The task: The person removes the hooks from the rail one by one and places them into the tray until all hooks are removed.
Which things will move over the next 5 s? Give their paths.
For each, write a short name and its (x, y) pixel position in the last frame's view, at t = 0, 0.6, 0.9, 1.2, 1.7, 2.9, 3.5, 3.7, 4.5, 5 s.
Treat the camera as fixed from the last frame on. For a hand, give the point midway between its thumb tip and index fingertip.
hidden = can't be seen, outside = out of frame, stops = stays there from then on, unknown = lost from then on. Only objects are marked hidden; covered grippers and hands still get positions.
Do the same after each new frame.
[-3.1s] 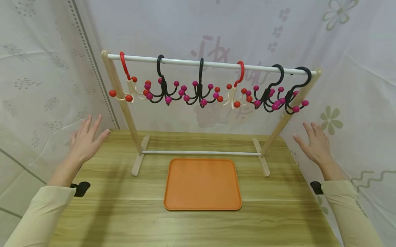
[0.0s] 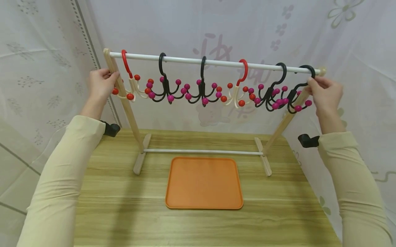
black hook with pink balls: (293, 94) (294, 93) (298, 92) (300, 93) (297, 104) (266, 138) (248, 153) (242, 157) (228, 165) (228, 165)
right hand: (306, 75) (306, 74) (312, 71) (316, 74) (316, 89) (274, 130) (251, 149) (246, 154) (229, 162) (228, 161)

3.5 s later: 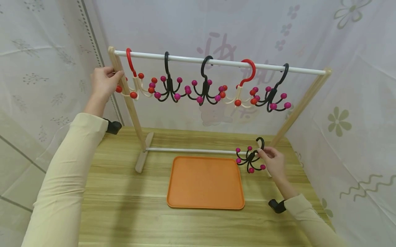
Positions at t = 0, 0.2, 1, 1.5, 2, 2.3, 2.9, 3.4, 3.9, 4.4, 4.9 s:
black hook with pink balls: (252, 156) (245, 160) (230, 167) stops
right hand: (255, 151) (249, 156) (232, 164) (231, 163) (234, 161) (244, 150) (269, 114) (288, 86) (287, 75) (282, 72) (285, 71)

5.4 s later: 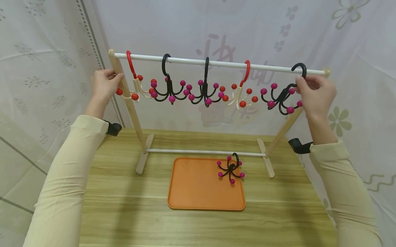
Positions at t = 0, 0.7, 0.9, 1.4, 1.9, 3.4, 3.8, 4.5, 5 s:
black hook with pink balls: (283, 95) (271, 121) (260, 128) (238, 139) (221, 149) (213, 167) stops
right hand: (295, 76) (279, 110) (267, 117) (242, 132) (222, 144) (210, 164) (208, 165) (207, 163) (219, 142)

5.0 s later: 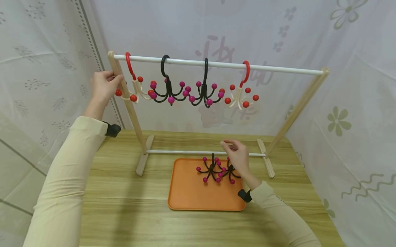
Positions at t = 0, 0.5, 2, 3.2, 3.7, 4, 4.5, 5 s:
red and cream hook: (239, 93) (239, 93) (240, 93) (246, 112) (240, 125) (235, 131) (221, 141) (209, 147)
right hand: (218, 144) (242, 106) (240, 73) (250, 96) (243, 112) (236, 120) (221, 131) (208, 140)

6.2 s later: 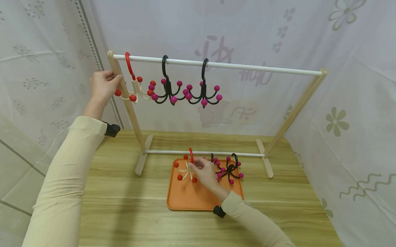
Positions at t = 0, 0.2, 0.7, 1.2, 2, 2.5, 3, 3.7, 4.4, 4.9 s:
right hand: (184, 164) (183, 165) (182, 167) (180, 168) (187, 146) (200, 120) (207, 99) (202, 81) (195, 73) (199, 72)

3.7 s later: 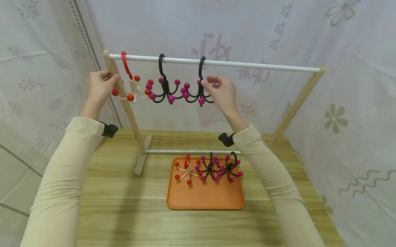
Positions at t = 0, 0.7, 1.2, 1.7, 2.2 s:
black hook with pink balls: (201, 90) (201, 90) (203, 90) (209, 84) (223, 83)
right hand: (199, 79) (193, 71) (196, 71) (204, 64) (223, 65)

